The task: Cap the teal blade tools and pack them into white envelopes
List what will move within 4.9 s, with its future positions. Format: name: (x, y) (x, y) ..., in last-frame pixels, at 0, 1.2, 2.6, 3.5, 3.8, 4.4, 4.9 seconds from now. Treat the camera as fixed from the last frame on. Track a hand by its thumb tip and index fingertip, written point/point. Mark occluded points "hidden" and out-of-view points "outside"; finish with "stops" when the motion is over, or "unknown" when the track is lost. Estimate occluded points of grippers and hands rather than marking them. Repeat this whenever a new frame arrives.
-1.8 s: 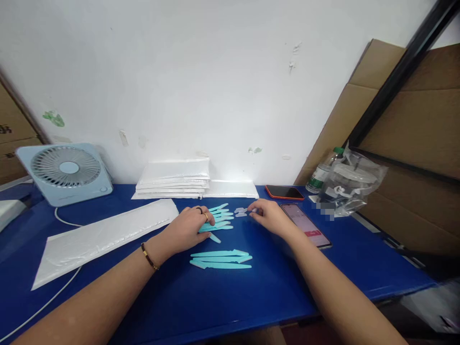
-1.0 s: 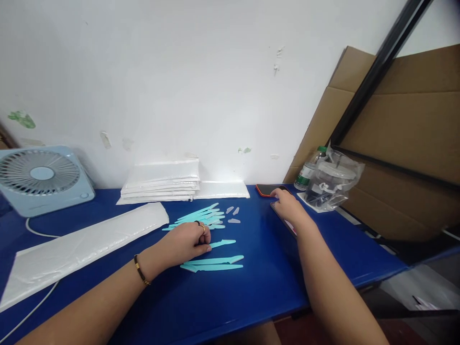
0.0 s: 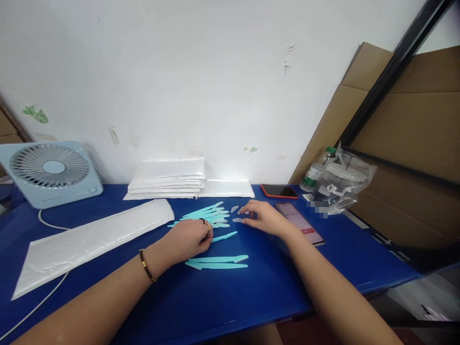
teal blade tool: (216, 239) (212, 224) hidden hidden hidden hidden hidden
teal blade tool: (219, 259) (219, 259) (213, 236) (212, 226) (213, 226) (211, 227) (209, 224)
clear blade cap: (241, 210) (241, 210) (243, 229) (237, 219) (235, 222) (227, 226) hidden
left hand: (211, 239)/(207, 243) (206, 219)/(202, 229) (211, 235)/(207, 240) (211, 221)/(204, 232) (211, 221)/(204, 232) (211, 221)/(205, 232) (216, 257)/(217, 249)
right hand: (246, 220)/(242, 216) (244, 221)/(241, 218) (246, 233)/(247, 230) (244, 222)/(244, 221) (240, 225)/(240, 224) (234, 228)/(234, 231) (241, 214)/(236, 214)

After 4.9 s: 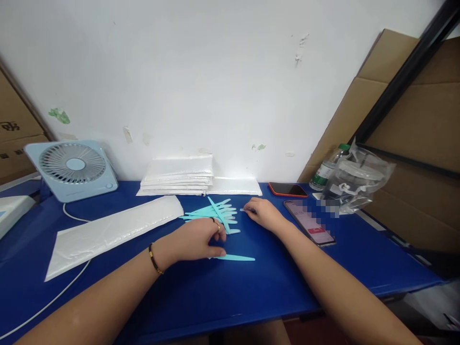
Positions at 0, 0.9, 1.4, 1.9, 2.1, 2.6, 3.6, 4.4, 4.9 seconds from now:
teal blade tool: (226, 257) (212, 201) (210, 201) (210, 200) (212, 202) (218, 204) (211, 206) hidden hidden
clear blade cap: (243, 210) (236, 213) (236, 212) (237, 208) (236, 211) (235, 216) hidden hidden hidden
bunch of teal blade tools: (212, 215) (212, 215) (212, 215) (212, 215) (212, 215) (212, 215) (212, 215) (217, 220) (219, 226)
left hand: (225, 251)/(226, 244) (214, 199)/(210, 200) (214, 197)/(210, 202) (215, 197)/(211, 202) (218, 199)/(215, 203) (225, 211)/(218, 209) (206, 179)/(205, 172) (212, 239)/(211, 211) (211, 232)/(213, 228)
right hand: (249, 211)/(243, 211) (238, 216)/(235, 215) (239, 213)/(236, 213) (240, 211)/(237, 210) (238, 212)/(235, 212) (238, 216)/(236, 215) (249, 213)/(248, 214) (232, 236)/(219, 206) (230, 231)/(225, 222)

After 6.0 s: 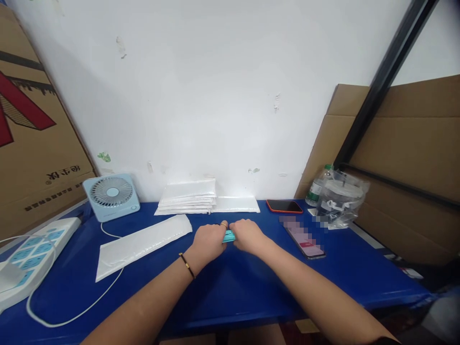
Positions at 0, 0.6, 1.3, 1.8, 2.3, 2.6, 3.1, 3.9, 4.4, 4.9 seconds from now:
bunch of teal blade tools: (229, 236) (233, 240) (222, 236) (240, 229) (254, 234) (250, 239) (248, 236) (248, 242) (240, 242) hidden
white padded envelope: (144, 243) (144, 243) (144, 243) (165, 235) (203, 251) (201, 250) (205, 247) (212, 249) (203, 252) (203, 253)
left hand: (221, 239)/(223, 231) (223, 238)/(226, 237) (208, 246)/(211, 223) (172, 230)/(184, 217) (207, 277)/(216, 229) (207, 260)/(213, 229) (210, 257)/(217, 228) (220, 257)/(230, 235) (226, 256)/(230, 242) (233, 275)/(235, 233)
right hand: (238, 238)/(234, 233) (232, 258)/(234, 253) (235, 240)/(234, 238) (253, 233)/(254, 233) (268, 237)/(267, 238) (265, 239)/(262, 237) (263, 232)/(259, 232) (257, 242)/(239, 229) (243, 258)/(229, 234) (235, 228)/(229, 222)

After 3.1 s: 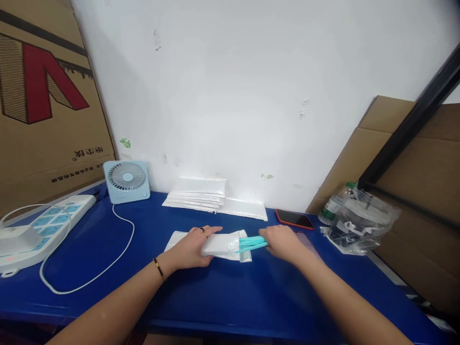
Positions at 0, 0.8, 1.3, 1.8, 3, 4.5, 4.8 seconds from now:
bunch of teal blade tools: (253, 243) (252, 249) (244, 248) hidden hidden hidden hidden
white padded envelope: (208, 246) (216, 250) (206, 251) (206, 252) (215, 254) (212, 253) (210, 251)
left hand: (211, 258)/(223, 229) (222, 260)/(235, 238) (228, 260)/(234, 245) (233, 282)/(240, 237) (196, 231)/(188, 216) (221, 283)/(216, 290) (218, 268)/(211, 274)
right hand: (269, 242)/(265, 241) (262, 251)/(245, 234) (246, 266)/(233, 238) (241, 233)/(235, 225) (263, 245)/(255, 238) (230, 298)/(227, 282) (228, 277)/(220, 270)

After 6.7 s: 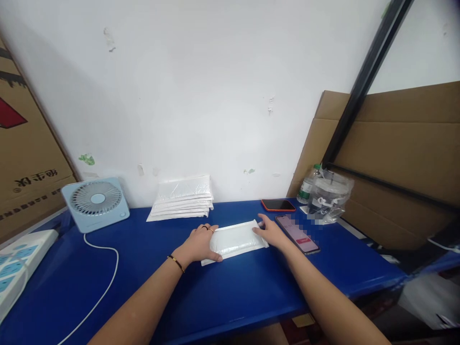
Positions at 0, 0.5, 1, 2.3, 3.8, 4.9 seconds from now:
white padded envelope: (234, 241) (242, 234) (226, 232) hidden (168, 230) (168, 230)
bunch of teal blade tools: hidden hidden hidden (222, 244) (240, 254) (240, 254)
teal blade tool: hidden hidden hidden hidden (229, 245) (228, 234)
left hand: (221, 264)/(220, 228) (229, 252)/(228, 231) (209, 236)/(215, 223) unknown
right hand: (254, 228)/(257, 215) (258, 222)/(262, 210) (258, 225)/(256, 220) (226, 255)/(217, 237) (247, 229)/(247, 229) (250, 233)/(252, 232)

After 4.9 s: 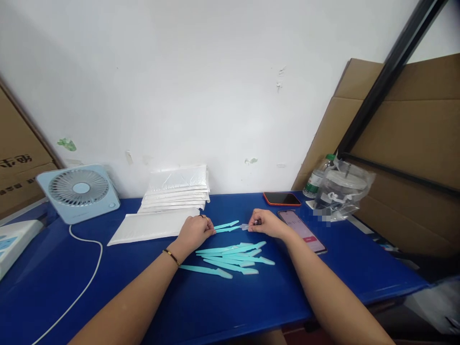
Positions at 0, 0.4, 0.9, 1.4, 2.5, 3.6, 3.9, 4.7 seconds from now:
teal blade tool: hidden (234, 242) (222, 229) (229, 231) hidden hidden hidden hidden
teal blade tool: hidden hidden hidden hidden (247, 256) (247, 256) (247, 256) (237, 254)
left hand: (215, 231)/(212, 232) (228, 236)/(223, 237) (213, 229)/(213, 231) (221, 237)/(218, 242) (225, 249)/(219, 246) (225, 239)/(221, 241) (223, 236)/(220, 238) (231, 248)/(228, 244)
right hand: (248, 230)/(250, 228) (258, 246)/(259, 242) (250, 231)/(252, 229) (244, 239)/(246, 236) (243, 241)/(245, 240) (244, 240)/(246, 238) (243, 235)/(246, 234) (260, 260)/(259, 255)

